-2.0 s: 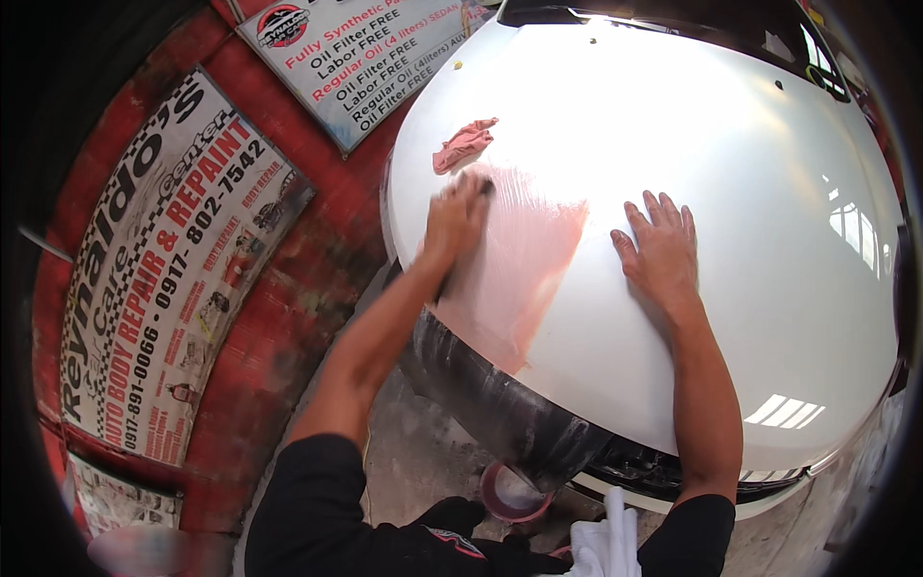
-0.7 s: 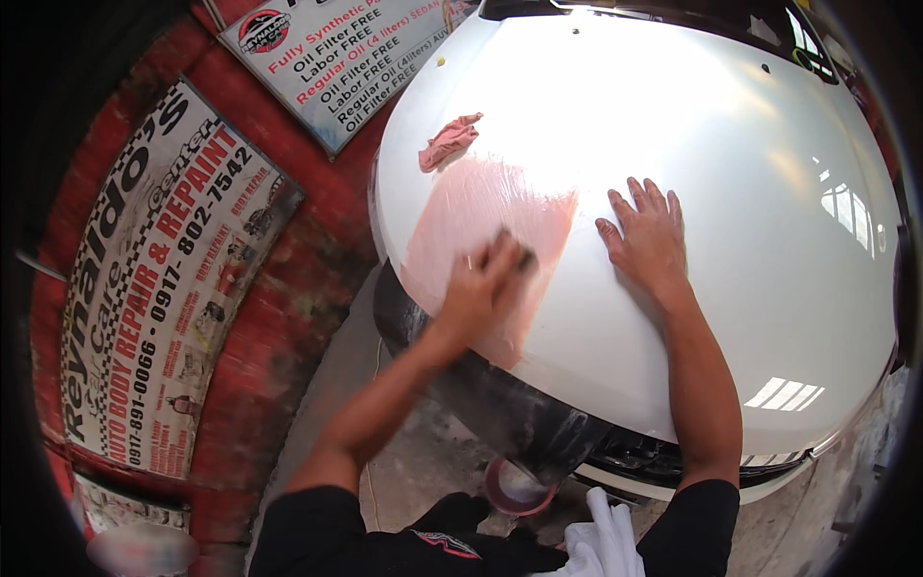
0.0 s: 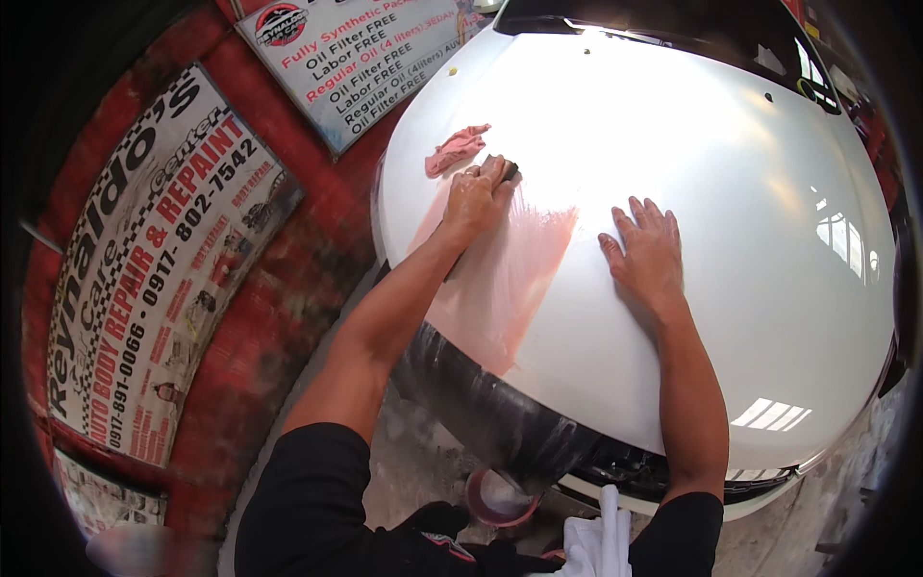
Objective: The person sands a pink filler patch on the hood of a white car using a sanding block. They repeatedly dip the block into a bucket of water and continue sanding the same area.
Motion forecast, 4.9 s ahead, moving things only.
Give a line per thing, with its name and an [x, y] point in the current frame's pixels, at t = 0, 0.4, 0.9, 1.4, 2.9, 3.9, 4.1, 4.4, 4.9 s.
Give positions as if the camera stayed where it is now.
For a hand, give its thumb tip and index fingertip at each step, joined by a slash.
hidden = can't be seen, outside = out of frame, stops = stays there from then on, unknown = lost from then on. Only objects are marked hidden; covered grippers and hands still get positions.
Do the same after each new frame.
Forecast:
long dark sanding block: [480, 212] [448, 230] [470, 261] [488, 230] [442, 523] [360, 570] outside outside outside
crumpled pink rag: [456, 149] [456, 149] [456, 149] [456, 149] [531, 326] [433, 168] stops
left hand: [514, 201]/[513, 175] [468, 211]/[463, 188] [492, 260]/[485, 231] [511, 226]/[511, 198] [557, 344]/[579, 321] [590, 183]/[578, 139] [616, 173]/[598, 136] [574, 239]/[568, 187] [494, 359]/[495, 304]
right hand: [611, 243]/[622, 216] [611, 241]/[624, 214] [623, 238]/[636, 212] [611, 253]/[635, 227] [438, 540]/[471, 533] [361, 560]/[375, 562] [356, 571]/[370, 573] outside outside

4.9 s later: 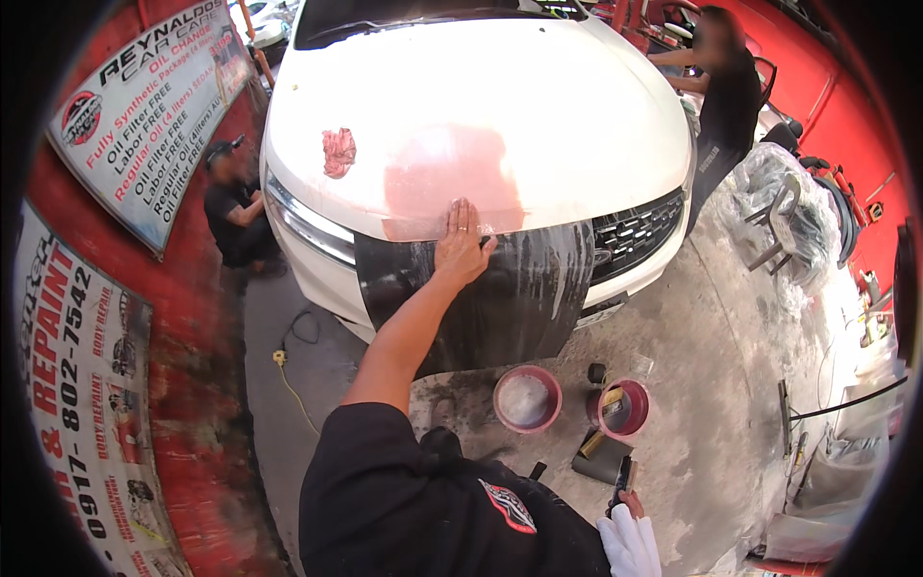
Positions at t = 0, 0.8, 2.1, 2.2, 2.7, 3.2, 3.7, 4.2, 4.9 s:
long dark sanding block: [622, 486] [560, 461] [470, 445] [467, 455] [431, 451] [470, 410] [459, 471] [451, 482] [464, 343]
left hand: [490, 239]/[467, 203] [516, 185]/[516, 144] [411, 229]/[436, 193] [441, 223]/[466, 183] [523, 204]/[537, 166] [382, 234]/[402, 198] [496, 147]/[488, 110] [498, 152]/[494, 122] [374, 175]/[374, 145]
right hand: [622, 499]/[620, 500] [550, 471]/[552, 467] [479, 436]/[493, 432] [477, 445]/[491, 441] [437, 444]/[457, 438] [465, 409]/[493, 397] [457, 470]/[484, 463] [452, 478]/[473, 476] [466, 325]/[502, 305]

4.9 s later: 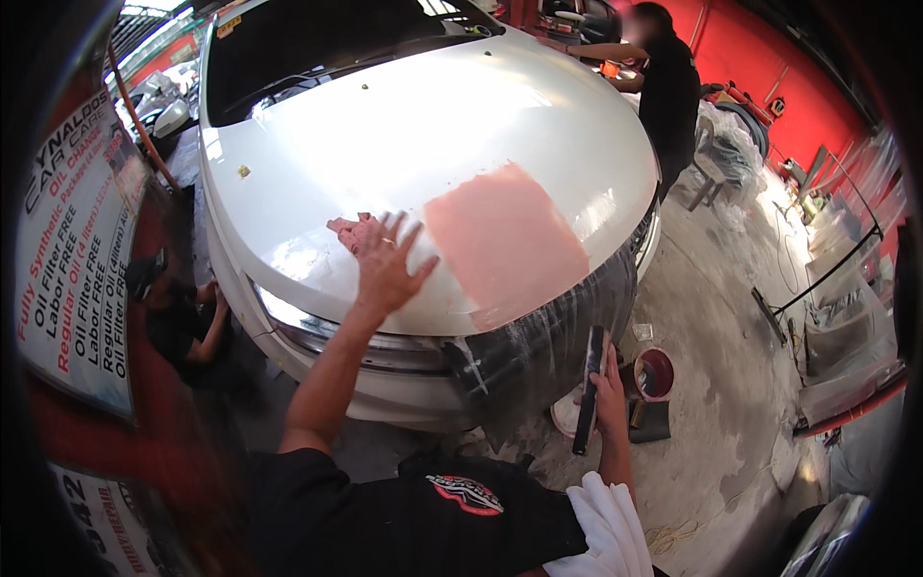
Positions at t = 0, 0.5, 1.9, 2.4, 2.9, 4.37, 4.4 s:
long dark sanding block: [591, 389] [525, 248] [514, 202] [484, 245] [493, 202] [494, 281] [516, 243]
crumpled pink rag: [355, 234] [414, 247] [382, 178] [384, 181] [407, 179] [389, 179] [396, 177]
left hand: [433, 264]/[416, 227] [441, 244]/[429, 237] [396, 176]/[378, 164] [408, 179]/[397, 168] [422, 179]/[410, 165] [422, 211]/[399, 166] [428, 210]/[405, 165]
right hand: [590, 375]/[603, 343] [513, 250]/[519, 216] [506, 209]/[498, 184] [481, 214]/[476, 191] [475, 196]/[468, 177] [511, 227]/[501, 200] [521, 223]/[513, 195]

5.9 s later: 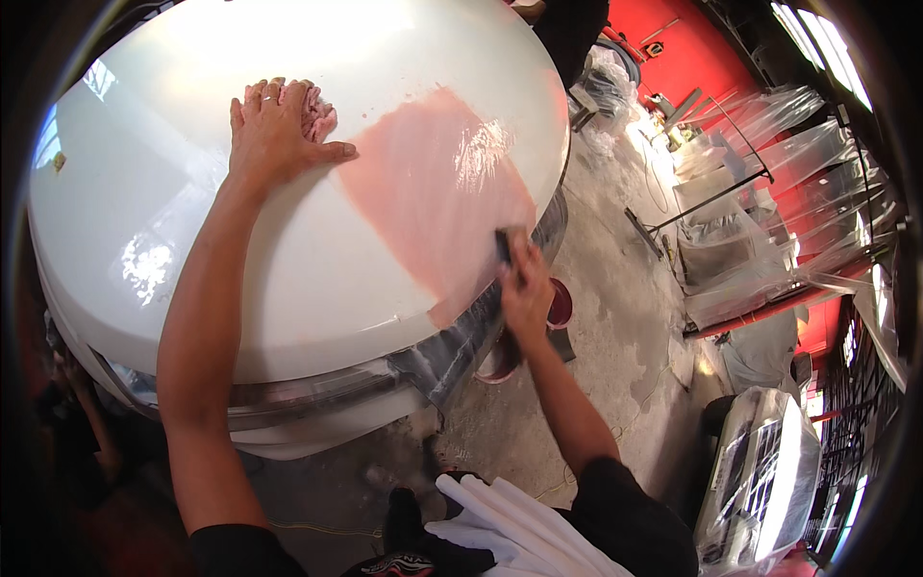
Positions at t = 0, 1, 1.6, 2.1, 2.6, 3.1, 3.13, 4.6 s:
long dark sanding block: [513, 271] [486, 258] [484, 152] [433, 196] [403, 192] [402, 191] [407, 231] [448, 255]
crumpled pink rag: [306, 111] [304, 113] [343, 113] [326, 120] [304, 101] [299, 103] stops
left hand: [341, 158]/[306, 95] [344, 136]/[314, 87] [355, 125]/[345, 98] [341, 123]/[332, 102] [318, 104]/[319, 79] [322, 108]/[318, 85] [317, 109]/[313, 87] [338, 145]/[315, 94]
right hand: [509, 255]/[518, 225] [479, 260]/[485, 224] [470, 158]/[458, 131] [426, 190]/[409, 165] [388, 181]/[368, 148] [400, 194]/[381, 168] [401, 226]/[380, 202] [437, 233]/[425, 194]

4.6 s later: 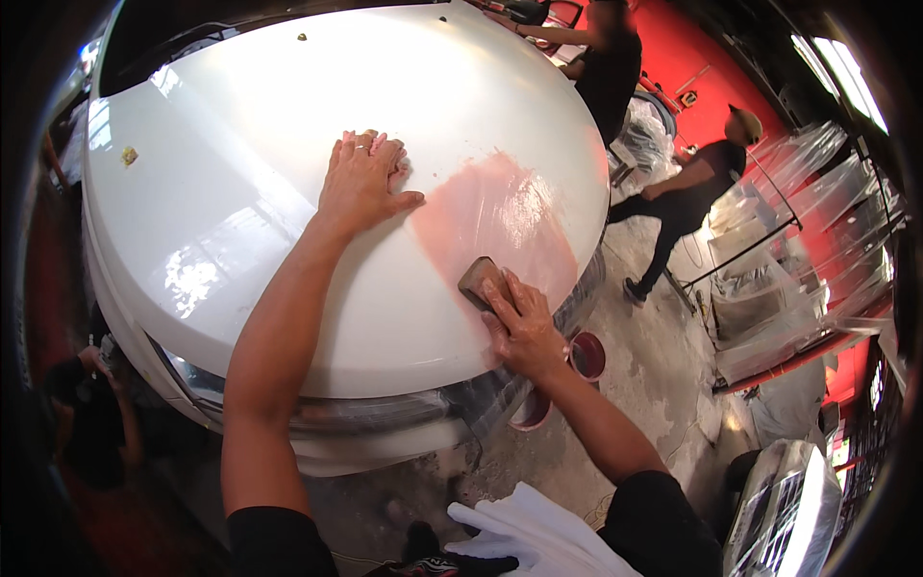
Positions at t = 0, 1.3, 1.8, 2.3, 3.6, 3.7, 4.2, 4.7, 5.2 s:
long dark sanding block: [505, 306] [562, 233] [509, 266] [515, 306] [542, 227] [533, 227] [500, 298] [496, 279] [515, 219]
crumpled pink rag: [384, 162] [408, 162] [389, 163] [397, 163] [411, 159] [403, 159] [389, 160] [399, 162] [409, 160]
left hand: [416, 199]/[397, 149] [422, 184]/[412, 148] [411, 184]/[401, 149] [412, 183]/[402, 149] [424, 180]/[412, 146] [420, 180]/[409, 151] [411, 180]/[401, 148] [421, 179]/[414, 151] [427, 179]/[420, 154]
right hand: [496, 285]/[489, 251] [547, 229]/[551, 202] [499, 269]/[495, 236] [504, 283]/[499, 246] [525, 218]/[526, 186] [518, 225]/[518, 193] [491, 296]/[484, 260] [493, 267]/[482, 234] [498, 215]/[492, 183]

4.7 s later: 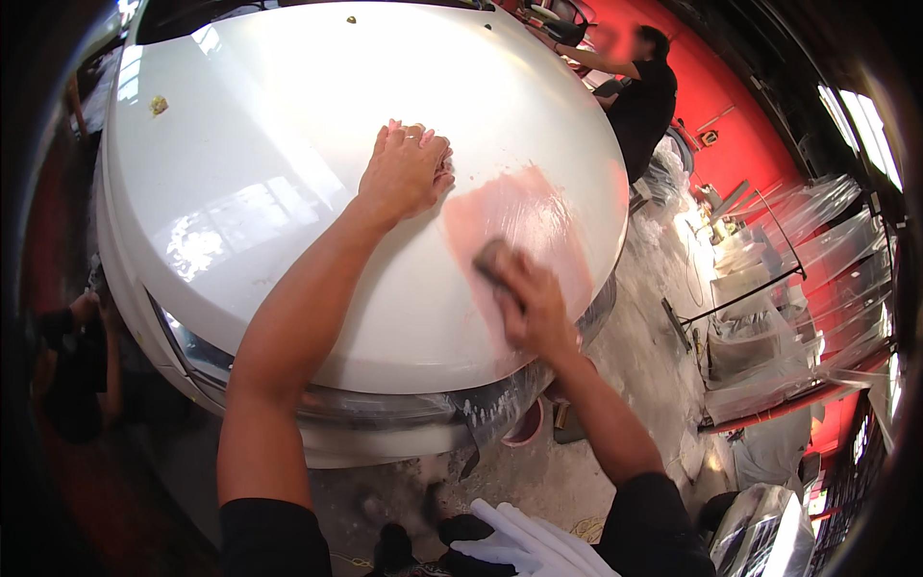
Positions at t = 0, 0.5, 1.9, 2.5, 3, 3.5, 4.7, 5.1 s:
long dark sanding block: [512, 288] [535, 233] [561, 320] [556, 320] [550, 325] [578, 260] [558, 232] [544, 229]
right hand: [510, 277]/[504, 243] [519, 226]/[518, 194] [555, 315]/[567, 284] [552, 308]/[561, 280] [546, 313]/[557, 284] [567, 256]/[567, 231] [540, 220]/[537, 191] [526, 223]/[523, 186]

